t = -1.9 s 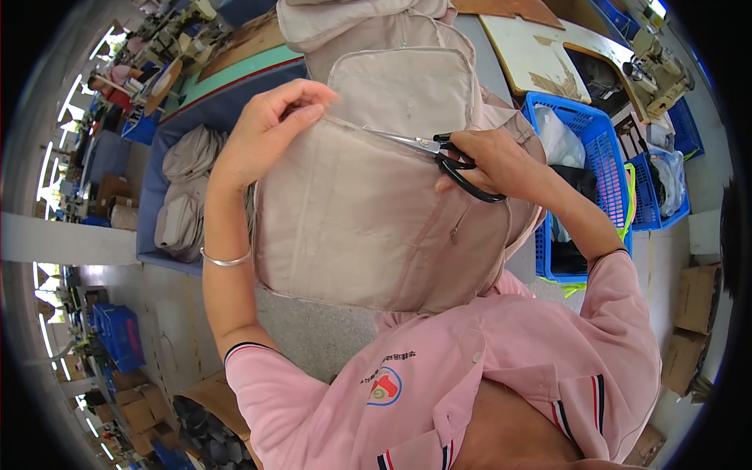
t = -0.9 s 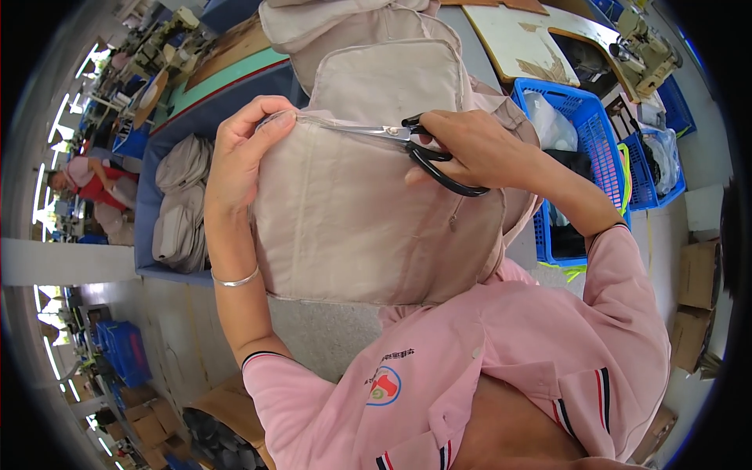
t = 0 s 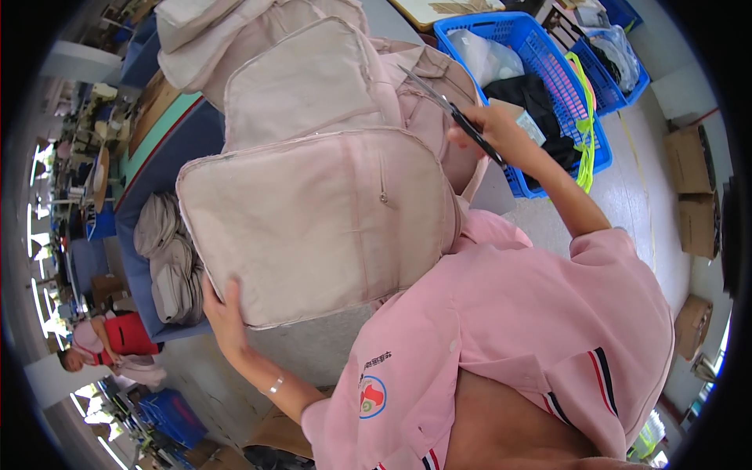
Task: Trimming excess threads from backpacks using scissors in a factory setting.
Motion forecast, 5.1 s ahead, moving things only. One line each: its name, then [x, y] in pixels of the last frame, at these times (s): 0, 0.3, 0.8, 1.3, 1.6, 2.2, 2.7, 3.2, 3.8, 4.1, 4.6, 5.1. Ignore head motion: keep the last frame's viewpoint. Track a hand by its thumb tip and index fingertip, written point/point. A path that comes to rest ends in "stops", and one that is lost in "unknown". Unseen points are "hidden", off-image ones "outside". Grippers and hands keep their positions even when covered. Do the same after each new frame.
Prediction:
black-handled scissors: [456, 114] [448, 152] [499, 126] [484, 149] [475, 134] [396, 85] [474, 156] [474, 142] [524, 100] [489, 104] [480, 115] [437, 99]
pale pink backpack: [317, 226] [316, 231] [177, 19] [228, 0] [229, 3] [231, 12] stops
pale pink backpack: [141, 371] [141, 371] [141, 371] [141, 371] [141, 371] [141, 371] [141, 371] [141, 371] [310, 170] [345, 190] [360, 183] [361, 228]
left hand: [231, 280]/[216, 264] [231, 310]/[221, 295] [67, 103]/[78, 95] [244, 39]/[228, 21] [254, 43]/[236, 19] [347, 170]/[328, 136] [406, 222]/[379, 189] [348, 163]/[331, 130] [405, 241]/[415, 214] [436, 256]/[430, 234] [341, 84]/[334, 76] [337, 135]/[334, 123]
right hand: [446, 137]/[460, 137] [444, 170]/[444, 176] [491, 134]/[479, 144] [469, 159]/[471, 163] [454, 149]/[460, 148] [383, 105]/[395, 91] [454, 152]/[457, 151] [458, 155]/[452, 141] [512, 109]/[495, 111] [468, 129]/[470, 118] [464, 134]/[476, 120] [451, 128]/[452, 76]

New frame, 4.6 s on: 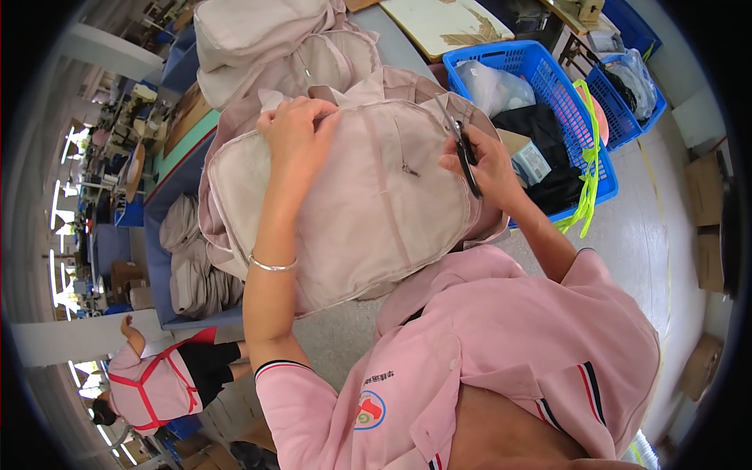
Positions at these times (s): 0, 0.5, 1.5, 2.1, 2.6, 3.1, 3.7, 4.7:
black-handled scissors: [461, 143] [413, 130] [400, 140] [388, 137] [374, 138] [370, 141] [367, 144] [330, 149]
pale pink backpack: [347, 200] [348, 235] [346, 237] [347, 235] [347, 234] [348, 233] [345, 229] [343, 226]
left hand: [333, 117]/[330, 109] [322, 159]/[322, 149] [301, 164]/[300, 148] [285, 162]/[280, 163] [278, 168]/[270, 170] [276, 167]/[269, 167] [251, 176]/[249, 173] [226, 187]/[229, 181]
right hand: [443, 161]/[458, 148] [424, 155]/[427, 108] [412, 169]/[420, 131] [402, 168]/[410, 127] [391, 167]/[393, 122] [383, 171]/[396, 129] [373, 175]/[397, 137] [341, 182]/[361, 135]

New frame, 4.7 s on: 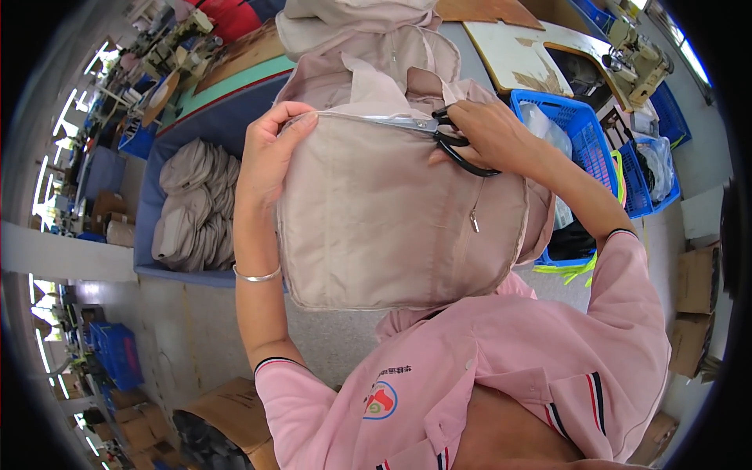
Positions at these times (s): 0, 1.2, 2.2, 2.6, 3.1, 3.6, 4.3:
black-handled scissors: [432, 127] [378, 96] [455, 59] [518, 63] [544, 88] [514, 90] [470, 101]
pale pink backpack: [394, 211] [372, 206] [303, 139] [407, 162] [419, 167] [408, 178] [394, 181]
left hand: [315, 118]/[317, 115] [293, 153]/[279, 127] [196, 201]/[193, 188] [333, 135]/[342, 108] [344, 115]/[334, 97] [318, 101]/[308, 108] [313, 112]/[307, 119]
right hand: [435, 161]/[462, 127] [377, 126]/[408, 101] [416, 7]/[413, 12] [494, 72]/[494, 69] [527, 127]/[535, 111] [526, 117]/[535, 69] [487, 128]/[508, 88]

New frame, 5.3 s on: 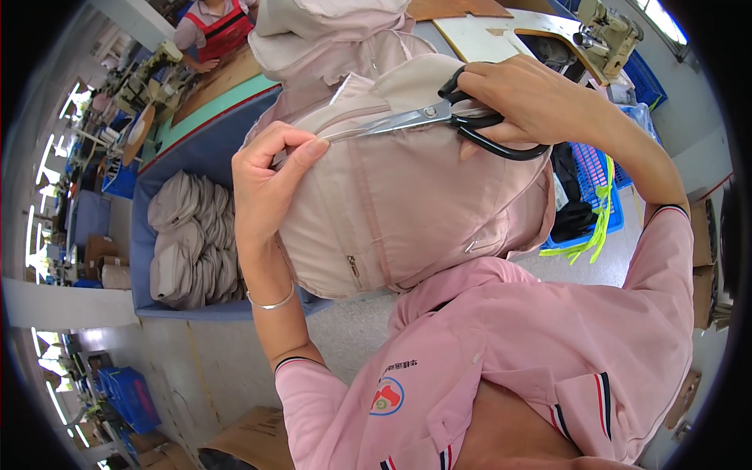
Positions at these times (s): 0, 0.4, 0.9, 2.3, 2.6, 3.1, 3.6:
black-handled scissors: [444, 112] [422, 114] [401, 114] [558, 38] [480, 3] outside [513, 90]
pale pink backpack: [399, 200] [396, 202] [391, 204] [359, 84] outside outside [313, 4]
left hand: [321, 145]/[314, 148] [318, 149]/[314, 151] [284, 179]/[278, 169] [173, 79]/[159, 68] unknown
right hand: [466, 141]/[485, 95] [445, 143]/[469, 97] [423, 147]/[453, 96] [527, 48]/[517, 33] outside outside [493, 90]/[497, 91]

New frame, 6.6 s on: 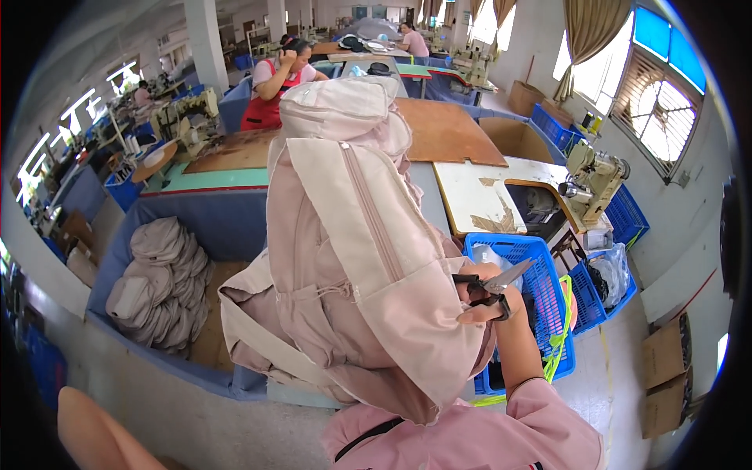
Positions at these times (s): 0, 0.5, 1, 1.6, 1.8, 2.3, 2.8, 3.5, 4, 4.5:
black-handled scissors: [490, 288] [481, 289] [473, 296] [378, 338] [353, 349] [425, 273] [422, 322] [517, 256] [459, 285] [439, 291]
pale pink backpack: [358, 264] [366, 280] [366, 291] [310, 327] [290, 339] [298, 357] [288, 325] [384, 343] [381, 336] [390, 342]
right hand: [459, 325]/[468, 301] [460, 327]/[464, 304] [452, 331]/[459, 308] [377, 381]/[370, 367] [356, 389]/[350, 377] [405, 328]/[401, 314] [411, 349]/[409, 338] [492, 291]/[487, 270] [452, 314]/[463, 295] [448, 325]/[453, 284]

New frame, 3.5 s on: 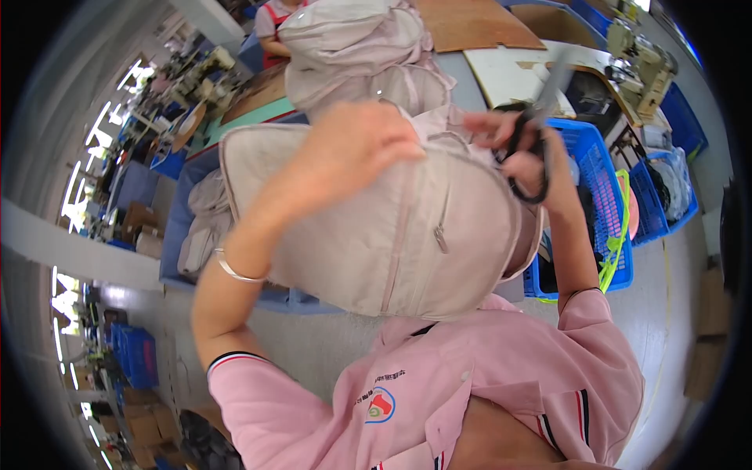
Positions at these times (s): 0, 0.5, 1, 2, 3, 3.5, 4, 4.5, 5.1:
black-handled scissors: [531, 123] [482, 165] [458, 173] [447, 174] [410, 160] [417, 158] [430, 194] [504, 121] [467, 130]
pale pink backpack: [370, 223] [388, 222] [386, 225] [374, 227] [355, 230] [354, 231] [319, 236] [236, 214] [354, 173]
left hand: [406, 147]/[400, 138] [356, 141]/[351, 139] [355, 150]/[348, 147] [348, 152]/[349, 142] [327, 138]/[330, 118] [379, 331]/[378, 337] [269, 300]/[265, 288] [143, 207]/[149, 188] [299, 109]/[290, 100]
right hand: [503, 165]/[500, 143] [476, 198]/[488, 177] [469, 210]/[474, 164] [453, 207]/[472, 179] [415, 195]/[440, 167] [418, 184]/[440, 167] [430, 210]/[444, 214] [487, 138]/[483, 137] [467, 152]/[477, 135]

